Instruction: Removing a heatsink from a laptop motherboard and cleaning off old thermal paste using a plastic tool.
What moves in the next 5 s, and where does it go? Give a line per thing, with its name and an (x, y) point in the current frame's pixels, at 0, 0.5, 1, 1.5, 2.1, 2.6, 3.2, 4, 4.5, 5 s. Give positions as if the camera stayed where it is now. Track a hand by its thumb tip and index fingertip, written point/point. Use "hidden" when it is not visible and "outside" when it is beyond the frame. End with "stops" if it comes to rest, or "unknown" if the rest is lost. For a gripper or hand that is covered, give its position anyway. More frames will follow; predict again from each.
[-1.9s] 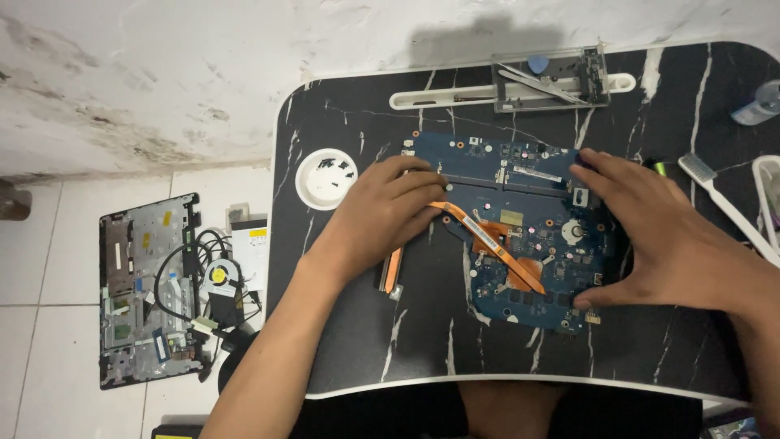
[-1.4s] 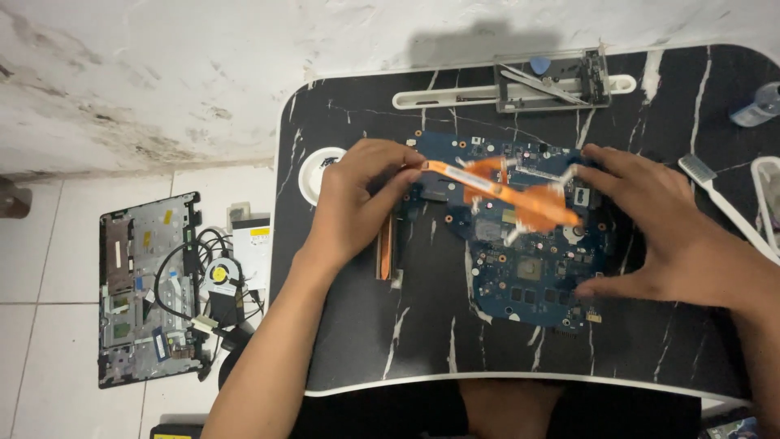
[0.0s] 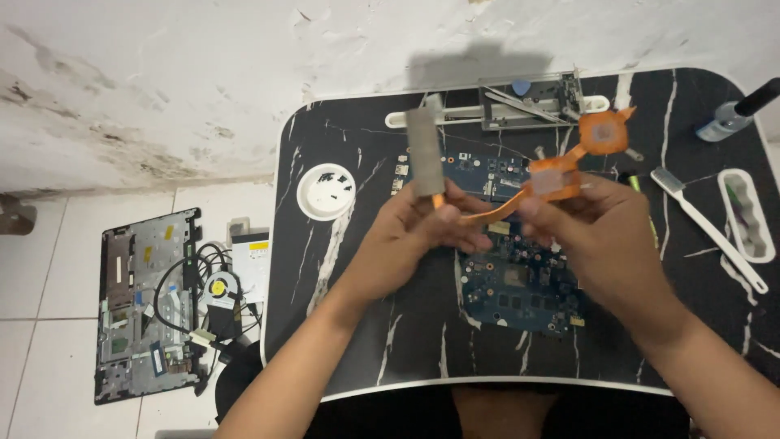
copper heatsink with heat pipe: (551, 180) (395, 262) (387, 257) (386, 235) (302, 187) (300, 181) (424, 248) (545, 285) (528, 274) (533, 278)
blue laptop motherboard: (505, 232) (503, 227) (500, 228) (493, 222) (419, 165) (409, 157) stops
left hand: (456, 212)/(467, 203) (344, 185)/(351, 198) (341, 180)/(355, 194) (337, 172)/(352, 181) (243, 152)/(262, 145) (243, 145)/(261, 139) (340, 182)/(371, 218) (537, 212)/(526, 208) (522, 187)/(520, 202) (436, 200)/(440, 190)
right hand: (519, 203)/(516, 197) (553, 234)/(574, 138) (582, 207)/(602, 200) (551, 216)/(571, 210) (477, 134)/(482, 134) (469, 133)/(484, 124) (563, 170)/(558, 162) (670, 205)/(661, 201) outside outside

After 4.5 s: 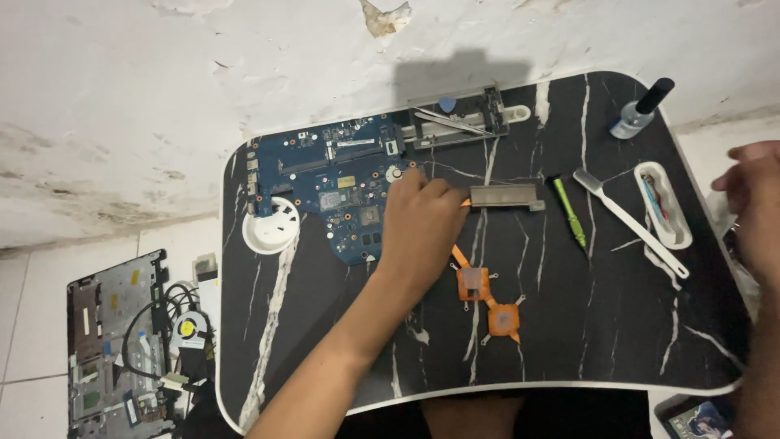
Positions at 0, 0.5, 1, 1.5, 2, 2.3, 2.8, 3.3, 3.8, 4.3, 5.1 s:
green plastic pry tool: hidden hidden hidden hidden (711, 199) (709, 236) (444, 266) (440, 249) (447, 249) (445, 247) (452, 239)
left hand: (456, 200)/(455, 214) (366, 224)/(367, 214) (320, 231)/(321, 232) (358, 255)/(357, 255) (366, 252)/(363, 252) (401, 263)/(402, 254) (435, 275)/(436, 261) (426, 258)/(422, 257) (442, 256)/(451, 235) (444, 255)/(458, 238) (441, 253)/(452, 232)
right hand: (744, 152)/(728, 160) outside (693, 230)/(695, 223) (705, 211)/(731, 220) (714, 217)/(717, 219) (705, 256)/(709, 250) (492, 269)/(469, 255) (491, 252)/(478, 218) (484, 228)/(488, 243) (477, 227)/(483, 229) (481, 219)/(490, 221)

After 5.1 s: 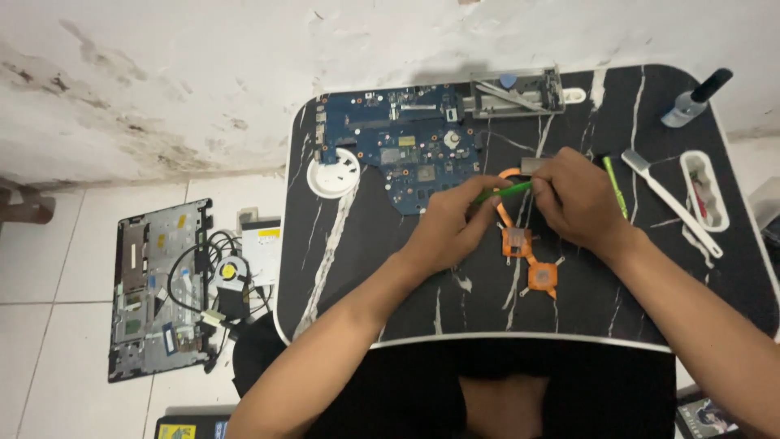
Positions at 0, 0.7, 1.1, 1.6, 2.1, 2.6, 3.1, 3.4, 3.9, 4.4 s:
green plastic pry tool: (503, 193) (499, 195) (498, 191) (499, 190) (511, 189) (524, 187) (527, 190) (539, 183) (564, 234) (553, 246)
left hand: (495, 201)/(508, 183) (495, 199)/(507, 185) (490, 197)/(503, 183) (492, 197)/(507, 187) (505, 211)/(497, 190) (485, 188)/(491, 198) (482, 183)/(489, 198) (485, 190)/(494, 213) (513, 263)/(514, 200) (511, 252)/(515, 220)
right hand: (532, 179)/(538, 184) (533, 182)/(536, 178) (563, 168)/(575, 189) (562, 155)/(553, 169) (528, 200)/(523, 183) (532, 198)/(529, 184) (535, 202)/(532, 185) (554, 190)/(548, 175) (576, 234)/(555, 225) (560, 253)/(546, 239)

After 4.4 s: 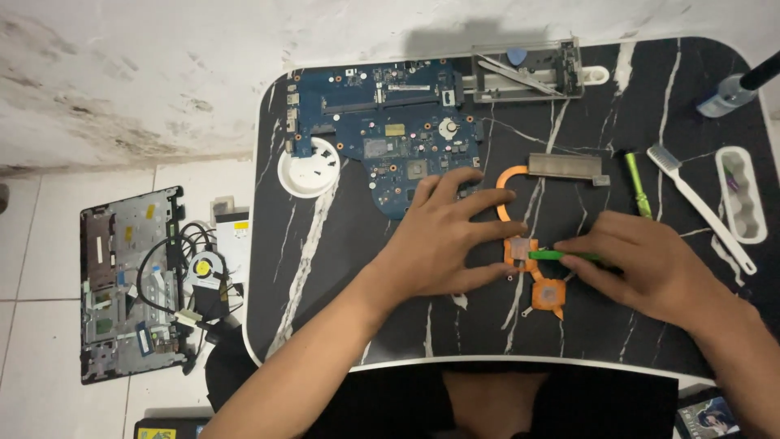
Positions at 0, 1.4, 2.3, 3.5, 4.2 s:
green plastic pry tool: (563, 256) (562, 256) (561, 260) (550, 258) (546, 255)
right hand: (570, 264)/(555, 248) (565, 265)/(549, 247) (566, 270)/(553, 250) (550, 267)/(552, 269) (547, 265)/(544, 267)

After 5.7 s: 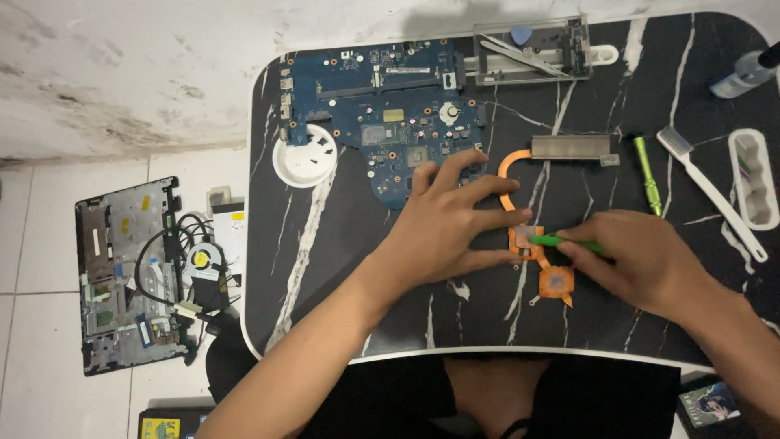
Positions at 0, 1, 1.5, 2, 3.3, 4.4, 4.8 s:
green plastic pry tool: (564, 243) (548, 247) (542, 245) (557, 246) (570, 238) (570, 237) (563, 239)
left hand: (517, 257)/(525, 219) (513, 257)/(524, 218) (514, 257)/(523, 218) (515, 257)/(523, 220) (513, 257)/(516, 204) stops
right hand: (561, 250)/(551, 242) (545, 259)/(540, 254) (543, 259)/(541, 262) (556, 255)/(551, 257) (574, 248)/(564, 231) (576, 247)/(562, 233) (564, 249)/(550, 234)

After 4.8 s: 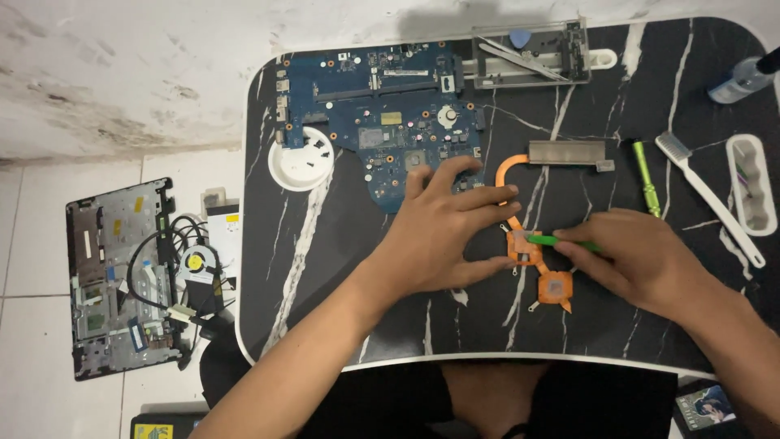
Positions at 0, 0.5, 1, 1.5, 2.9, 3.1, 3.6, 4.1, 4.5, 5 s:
green plastic pry tool: (562, 243) (558, 241) (569, 237) (566, 238) (563, 235) (558, 237) (555, 239) (550, 234) stops
right hand: (563, 253)/(549, 238) (562, 249)/(550, 236) (572, 249)/(565, 234) (570, 249)/(562, 232) (567, 243)/(558, 227) (562, 244)/(551, 231) (556, 244)/(545, 234) (552, 240)/(542, 232) stops

